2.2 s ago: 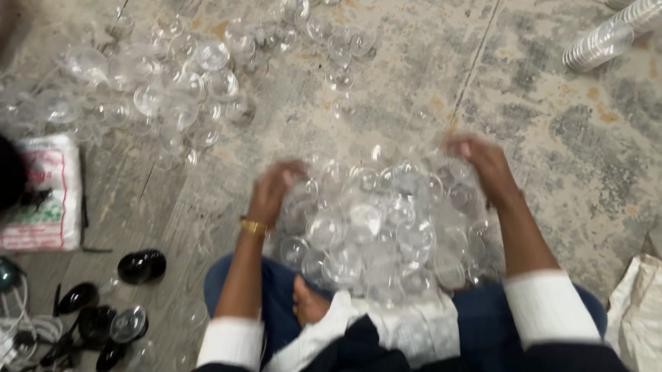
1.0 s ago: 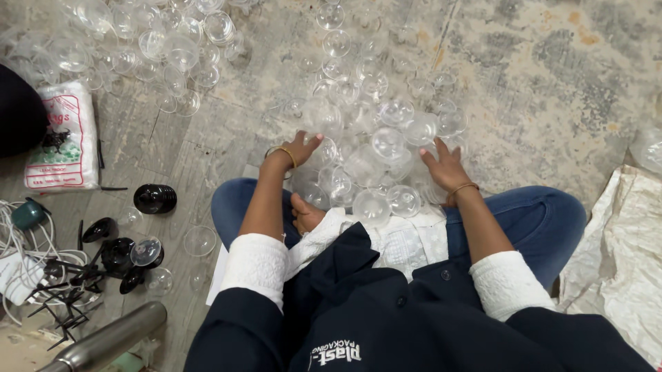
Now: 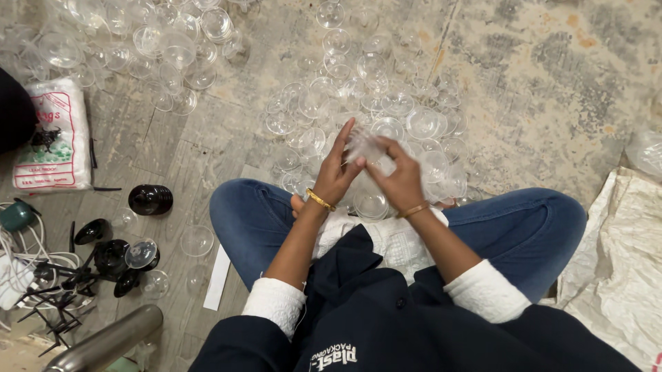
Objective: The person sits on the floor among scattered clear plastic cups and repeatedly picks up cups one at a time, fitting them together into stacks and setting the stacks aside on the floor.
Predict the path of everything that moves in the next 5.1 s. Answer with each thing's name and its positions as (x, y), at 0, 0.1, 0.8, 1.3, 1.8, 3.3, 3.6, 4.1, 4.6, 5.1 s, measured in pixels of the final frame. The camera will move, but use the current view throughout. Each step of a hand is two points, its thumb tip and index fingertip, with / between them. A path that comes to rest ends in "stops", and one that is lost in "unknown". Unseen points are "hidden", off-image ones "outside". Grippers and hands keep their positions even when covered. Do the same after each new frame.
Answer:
stack of clear plastic cups: (366, 150) (359, 164) (315, 119) (348, 156) (313, 142) (362, 194) (366, 195) (367, 199) (376, 198) (367, 187)
left hand: (366, 165)/(351, 127) (367, 178)/(353, 138) (332, 123)/(314, 98) (364, 167)/(346, 136) (327, 148)/(306, 124) (369, 199)/(366, 170) (365, 201)/(363, 173) (351, 202)/(366, 173) (369, 211)/(376, 176) (343, 192)/(359, 155)
right hand: (365, 173)/(375, 147) (359, 191)/(367, 161) (357, 91)/(358, 79) (372, 158)/(374, 145) (343, 126)/(334, 122) (456, 192)/(462, 181) (403, 188)/(403, 175) (400, 197)/(395, 183) (404, 194)/(406, 182) (352, 224)/(358, 185)

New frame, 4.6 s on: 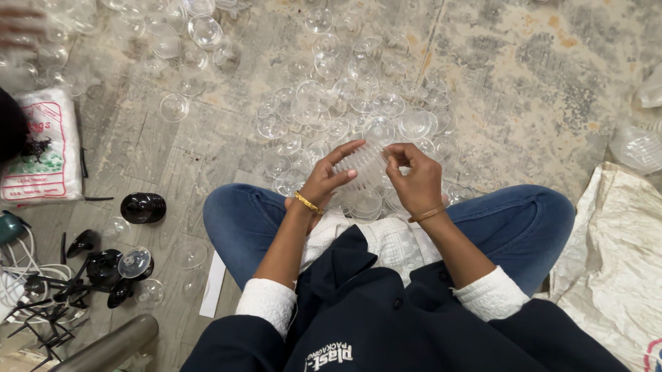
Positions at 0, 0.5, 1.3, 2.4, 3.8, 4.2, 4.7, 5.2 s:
stack of clear plastic cups: (362, 166) (352, 151) (566, 156) hidden hidden hidden hidden hidden
stack of clear plastic cups: hidden hidden hidden (363, 160) (325, 140) (322, 134) (320, 149) (300, 145)
left hand: (355, 177)/(361, 145) (326, 152)/(344, 123) (335, 119)/(350, 105) (334, 155)/(336, 135) (329, 141)/(321, 119) (333, 142)/(319, 113) (338, 152)/(324, 126) (308, 144)/(287, 126)
right hand: (390, 161)/(391, 150) (338, 192)/(342, 148) (570, 157)/(570, 151) (384, 160)/(384, 150) (366, 126)/(377, 106) (337, 136)/(329, 120) (342, 162)/(331, 145) (355, 158)/(347, 150)

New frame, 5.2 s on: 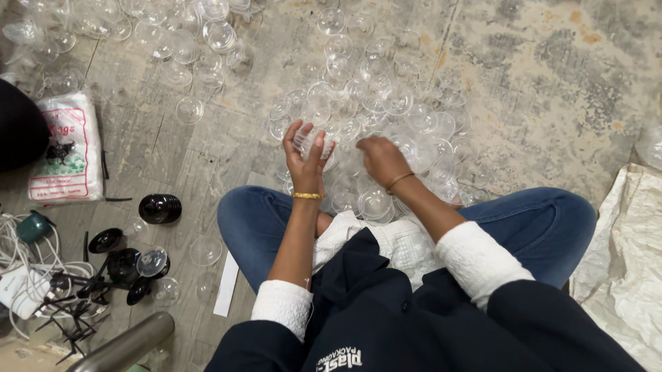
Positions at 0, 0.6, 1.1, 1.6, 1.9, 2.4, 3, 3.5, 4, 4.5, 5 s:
stack of clear plastic cups: (312, 142) (342, 149) (296, 144) (307, 143) (312, 138) (333, 128) (329, 126) (338, 139) (351, 159) (354, 160) (359, 160)
left hand: (320, 140)/(299, 123) (359, 162)/(353, 132) (288, 141)/(280, 124) (305, 143)/(293, 124) (319, 138)/(303, 117) (348, 135)/(330, 112) (348, 135)/(330, 111) (356, 147)/(340, 121) (362, 170)/(349, 140) (361, 169)/(350, 142) (350, 156)/(353, 139)
right hand: (366, 154)/(358, 146) (356, 135)/(350, 123) (343, 182)/(335, 162) (345, 171)/(329, 157) (369, 175)/(367, 162) (439, 103)/(443, 85) (410, 113)/(394, 90) (386, 122)/(390, 102) (380, 168)/(376, 144) (370, 173)/(375, 145) (366, 175)/(377, 141)

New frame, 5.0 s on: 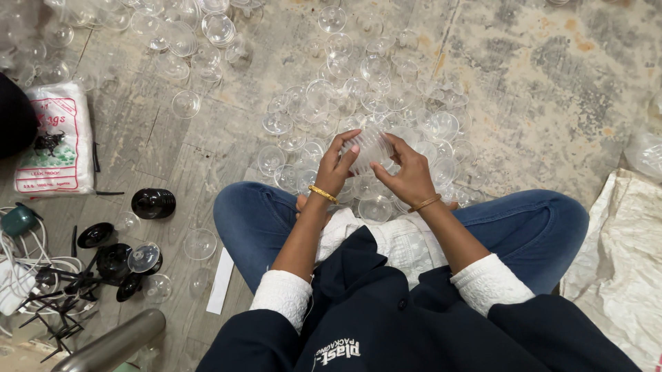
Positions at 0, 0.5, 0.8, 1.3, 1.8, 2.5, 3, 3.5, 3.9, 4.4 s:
stack of clear plastic cups: (367, 150) (424, 128) (544, 161) (617, 130) (617, 130) hidden hidden hidden hidden hidden
stack of clear plastic cups: hidden hidden hidden hidden (334, 115) (343, 146) (375, 140) (368, 140) (354, 133) (348, 121)
left hand: (357, 147)/(360, 129) (355, 143)/(360, 116) (334, 124)/(340, 113) (317, 113)/(312, 105) (340, 134)/(320, 93) (341, 139)/(339, 131) (368, 149)/(365, 128) (372, 153)/(357, 123) (366, 143)/(346, 118) (365, 132)/(344, 104)
right hand: (372, 166)/(384, 132) (418, 147)/(439, 106) (548, 165)/(549, 149) (528, 106)/(532, 88) (506, 151)/(513, 139) (401, 143)/(406, 127) (384, 144)/(387, 123) (376, 156)/(383, 130) (367, 149)/(372, 124) (356, 139)/(354, 110)

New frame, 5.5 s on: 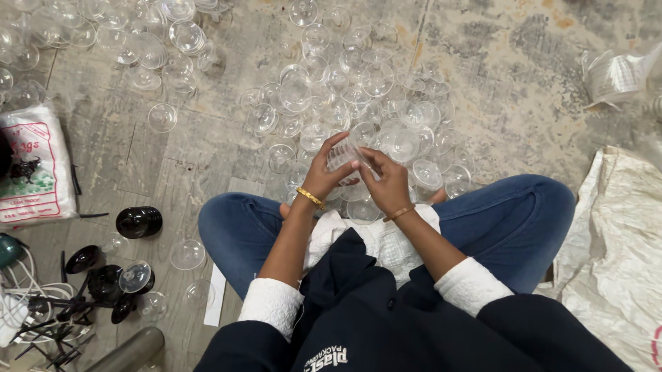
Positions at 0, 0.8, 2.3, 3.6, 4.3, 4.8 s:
stack of clear plastic cups: (344, 158) (344, 158) (354, 157) (451, 107) outside outside
left hand: (357, 166)/(349, 136) (346, 157)/(342, 134) (329, 151)/(341, 146) (317, 145)/(328, 126) (306, 124)/(318, 115) (300, 144)/(312, 136)
right hand: (359, 167)/(358, 147) (363, 161)/(364, 145) (363, 172)/(363, 145) (429, 118)/(459, 81) (487, 22)/(495, 20) (409, 146)/(416, 125)

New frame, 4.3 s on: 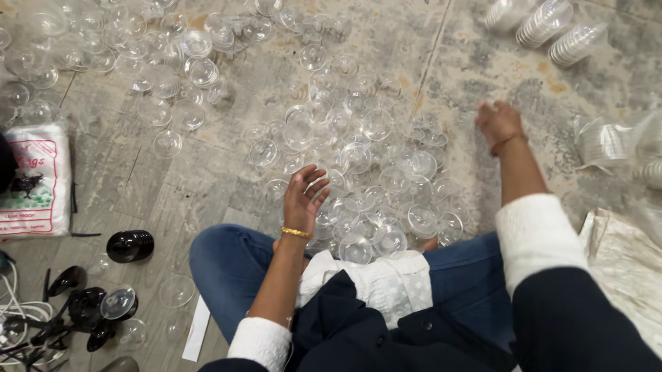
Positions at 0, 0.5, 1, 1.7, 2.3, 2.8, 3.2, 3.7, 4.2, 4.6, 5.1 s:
small stack of clear plastic cups: hidden (400, 197) (298, 194) (331, 174) (310, 142) (311, 139) (313, 120) (318, 95) (321, 93) (350, 92) (338, 91)
left hand: (299, 177)/(312, 168) (292, 196)/(305, 188) (294, 191)/(301, 186) (329, 176)/(326, 157) (319, 148)/(321, 140) (316, 149)/(320, 145) (315, 118)/(319, 116) (317, 91)/(319, 86) (319, 87)/(312, 83) (347, 88)/(348, 78) (341, 90)/(337, 82)
right hand: (477, 95)/(485, 92) (398, 202)/(407, 182) (393, 183)/(392, 171) (363, 157)/(358, 139) outside unknown

